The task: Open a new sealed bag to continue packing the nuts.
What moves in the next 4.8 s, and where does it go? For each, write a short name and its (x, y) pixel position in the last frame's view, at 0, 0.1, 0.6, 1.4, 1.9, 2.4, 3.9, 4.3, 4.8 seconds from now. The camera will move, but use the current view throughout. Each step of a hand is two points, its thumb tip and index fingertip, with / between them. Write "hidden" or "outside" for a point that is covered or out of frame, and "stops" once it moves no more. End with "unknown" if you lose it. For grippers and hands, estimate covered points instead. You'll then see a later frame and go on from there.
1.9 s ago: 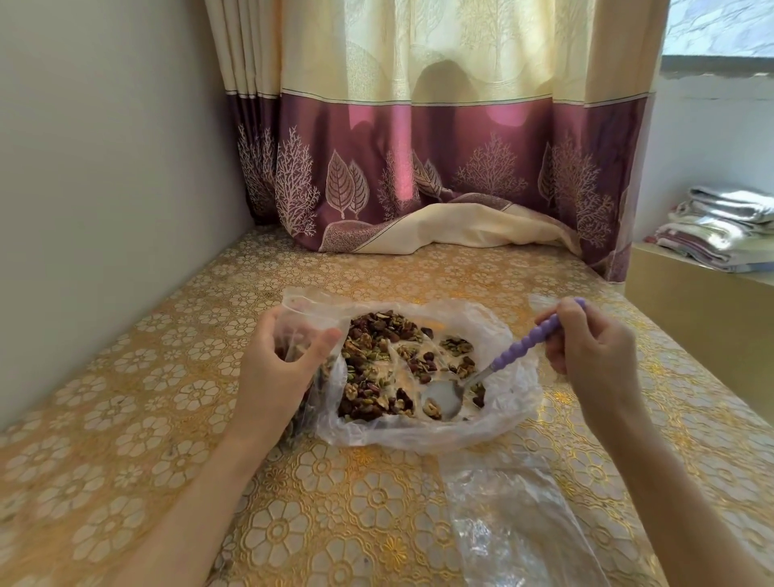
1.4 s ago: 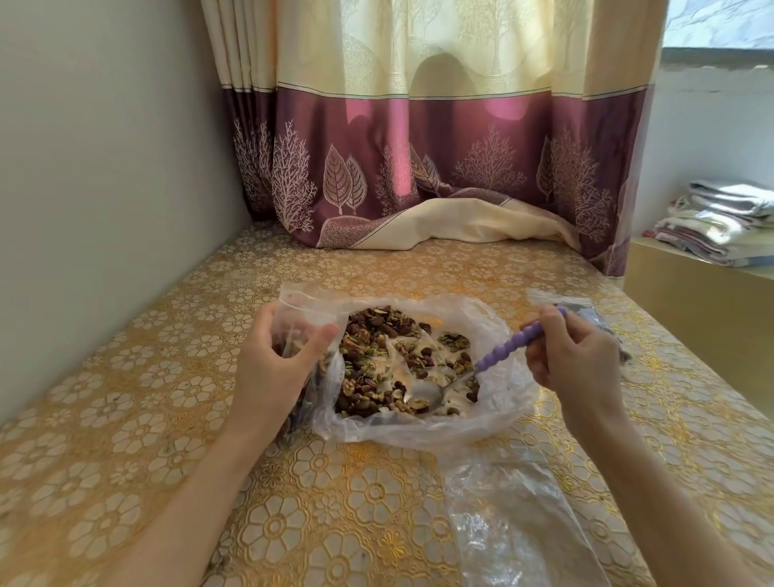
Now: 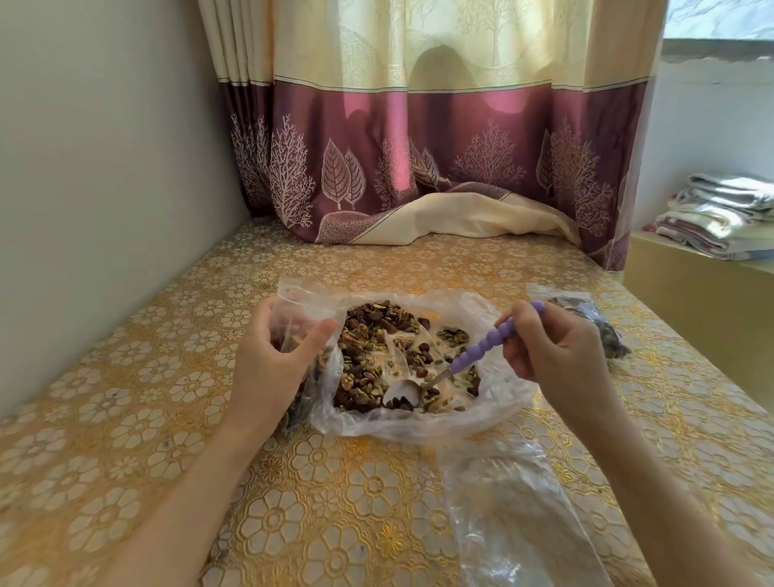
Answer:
metal spoon with purple handle: (467, 357) (463, 357) (432, 372) (461, 339) (402, 279) (360, 264) (420, 359) (436, 356) (405, 263)
open clear zip bag of nuts: (299, 356) (299, 355) (299, 356) (298, 359) (294, 363) (275, 360) (270, 364) (278, 364) (283, 364)
left hand: (335, 323)/(312, 321) (336, 322)/(312, 321) (337, 323)/(311, 317) (327, 395)/(297, 332) (318, 392)/(290, 336) (307, 380)/(275, 333) (303, 369)/(281, 332) (307, 371)/(285, 334) (313, 375)/(290, 345)
right hand: (514, 301)/(499, 336) (505, 300)/(491, 337) (479, 330)/(461, 360) (525, 312)/(496, 331) (465, 234)/(436, 268) (426, 231)/(397, 245) (472, 325)/(446, 354) (497, 328)/(473, 347) (483, 235)/(448, 260)

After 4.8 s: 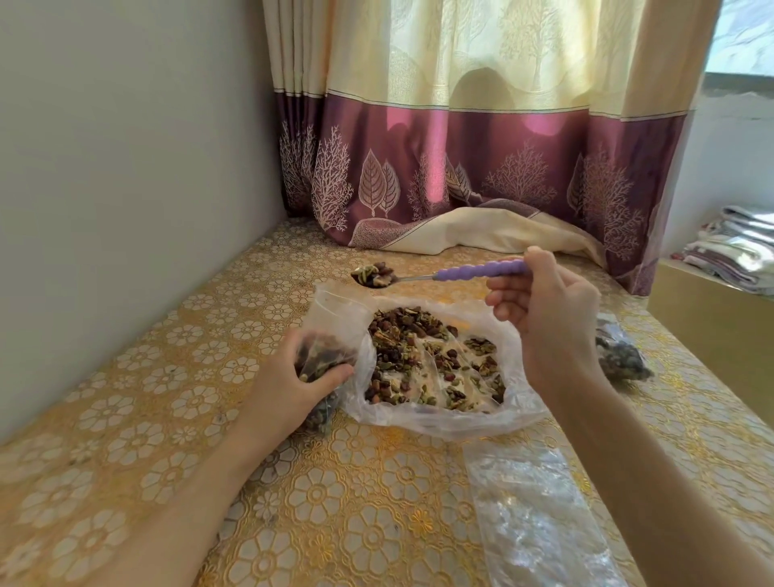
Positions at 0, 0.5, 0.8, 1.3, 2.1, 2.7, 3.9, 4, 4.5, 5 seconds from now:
metal spoon with purple handle: (450, 274) (390, 294) (438, 281) (462, 353) (448, 343) (470, 305) (467, 315) (455, 335) (458, 338) (444, 330)
right hand: (525, 253)/(492, 273) (443, 260)/(422, 286) (508, 259)/(476, 274) (515, 307)/(492, 342) (493, 325)/(470, 341) (528, 292)/(507, 305) (523, 284)/(496, 310) (513, 298)/(487, 326) (505, 313)/(483, 334) (482, 309)/(458, 331)

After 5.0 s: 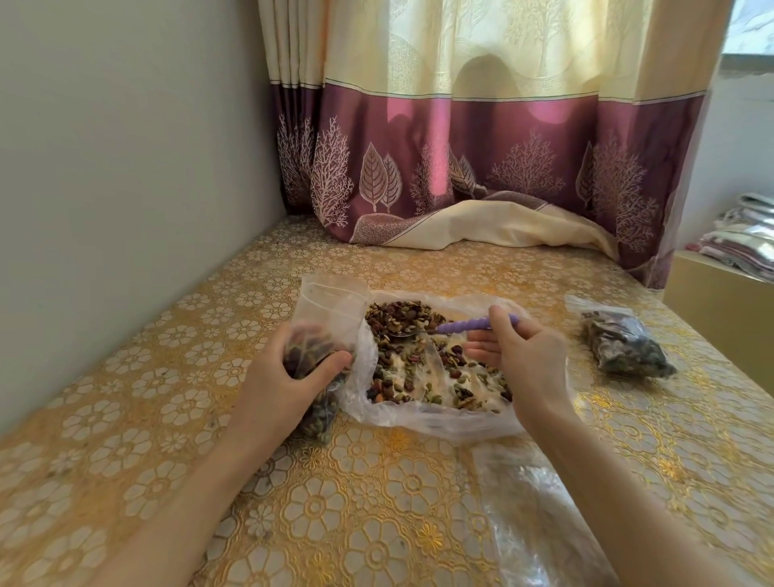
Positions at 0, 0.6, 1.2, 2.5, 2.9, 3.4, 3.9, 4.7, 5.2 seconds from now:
metal spoon with purple handle: (451, 327) (441, 327) (447, 299) (455, 319) (438, 313) (447, 318) (456, 278) (400, 263) (472, 322)
open clear zip bag of nuts: (321, 355) (320, 354) (314, 355) (305, 348) (315, 349) (313, 349) (317, 353) (314, 350) (295, 345)
left hand: (350, 361)/(331, 332) (350, 360)/(332, 332) (342, 358)/(316, 332) (334, 345)/(317, 325) (343, 348)/(327, 324) (342, 349)/(326, 325) (346, 356)/(325, 330) (347, 353)/(322, 325) (329, 338)/(313, 318)
right hand: (492, 303)/(467, 327) (470, 324)/(448, 335) (499, 296)/(482, 304) (502, 282)/(483, 310) (475, 294)/(456, 310) (490, 316)/(474, 320) (514, 268)/(493, 275) (464, 241)/(441, 249) (519, 285)/(501, 307)

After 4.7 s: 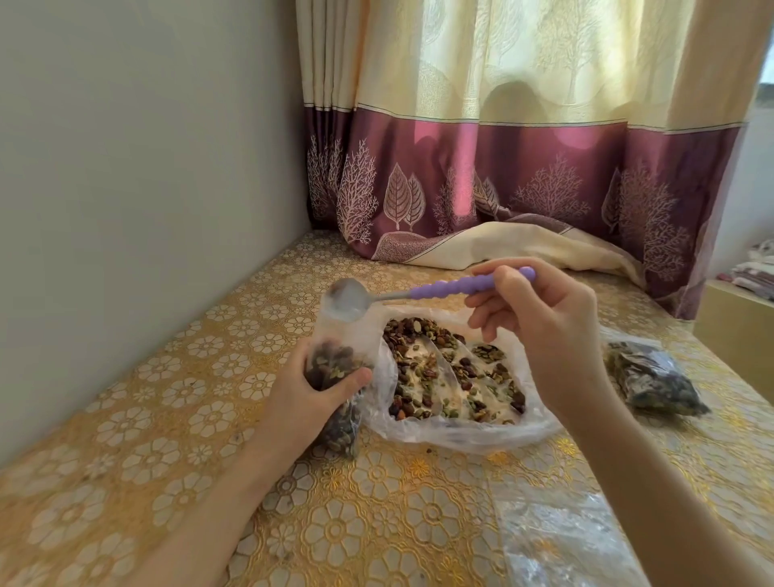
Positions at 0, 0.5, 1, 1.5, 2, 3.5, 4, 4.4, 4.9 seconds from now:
metal spoon with purple handle: (429, 290) (497, 350) (461, 354) (460, 352) (480, 342) (488, 332) (458, 330) (449, 341) (469, 325)
open clear zip bag of nuts: (339, 370) (321, 364) (325, 367) (324, 366) (332, 370) (323, 362) (322, 357) (323, 358) (328, 361)
left hand: (371, 376)/(347, 345) (355, 360)/(339, 339) (357, 364)/(342, 346) (359, 361)/(336, 336) (350, 392)/(340, 323) (356, 371)/(331, 336) (358, 372)/(334, 333) (349, 365)/(335, 331) (355, 371)/(345, 339)
right hand: (495, 272)/(472, 279) (546, 315)/(527, 336) (505, 324)/(481, 354) (505, 343)/(488, 357) (530, 327)/(512, 340) (532, 298)/(512, 323) (495, 303)/(471, 326) (489, 331)/(466, 346) (516, 320)/(497, 328)

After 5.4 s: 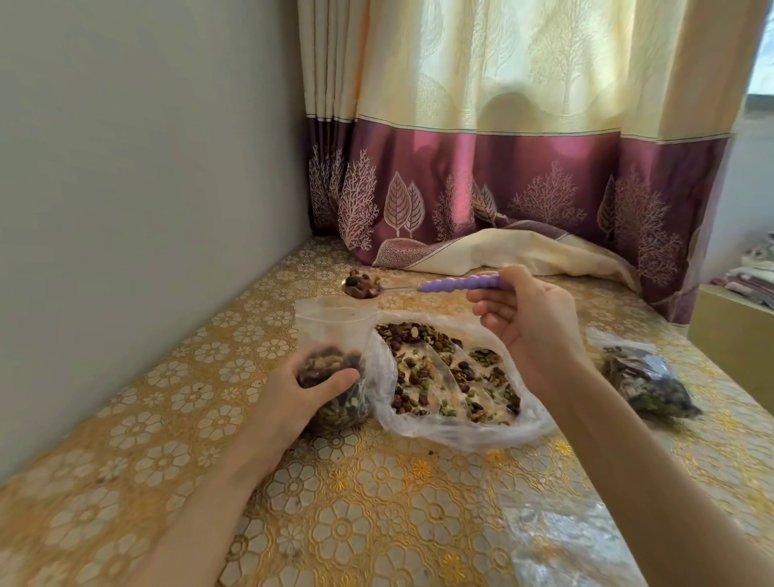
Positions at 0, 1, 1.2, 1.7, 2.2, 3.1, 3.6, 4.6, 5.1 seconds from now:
metal spoon with purple handle: (437, 286) (470, 329) (458, 336) (442, 336) (453, 342) (413, 294) (472, 297) (484, 359) (466, 361)
right hand: (494, 273)/(473, 285) (511, 301)/(489, 325) (495, 302)/(473, 332) (471, 320)/(449, 335) (490, 339)/(474, 343) (468, 275)/(450, 283) (528, 283)/(507, 291) (525, 333)/(510, 344) (507, 335)/(490, 355)

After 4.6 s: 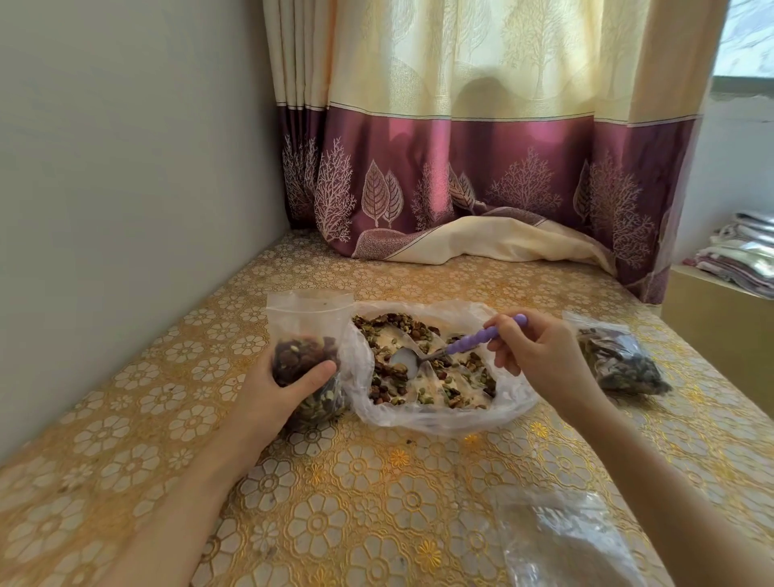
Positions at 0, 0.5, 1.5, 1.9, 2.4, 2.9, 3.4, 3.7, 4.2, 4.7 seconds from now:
metal spoon with purple handle: (460, 346) (442, 349) (421, 344) (442, 314) (396, 288) (426, 276) (425, 316) (410, 320) (402, 330) (435, 319)
right hand: (499, 318)/(484, 330) (482, 321)/(466, 342) (461, 331)/(443, 346) (487, 306)/(471, 310) (450, 260)/(430, 276) (483, 257)/(462, 268) (453, 289)/(438, 307) (439, 300)/(423, 314) (432, 324)/(416, 337) (475, 314)/(464, 317)

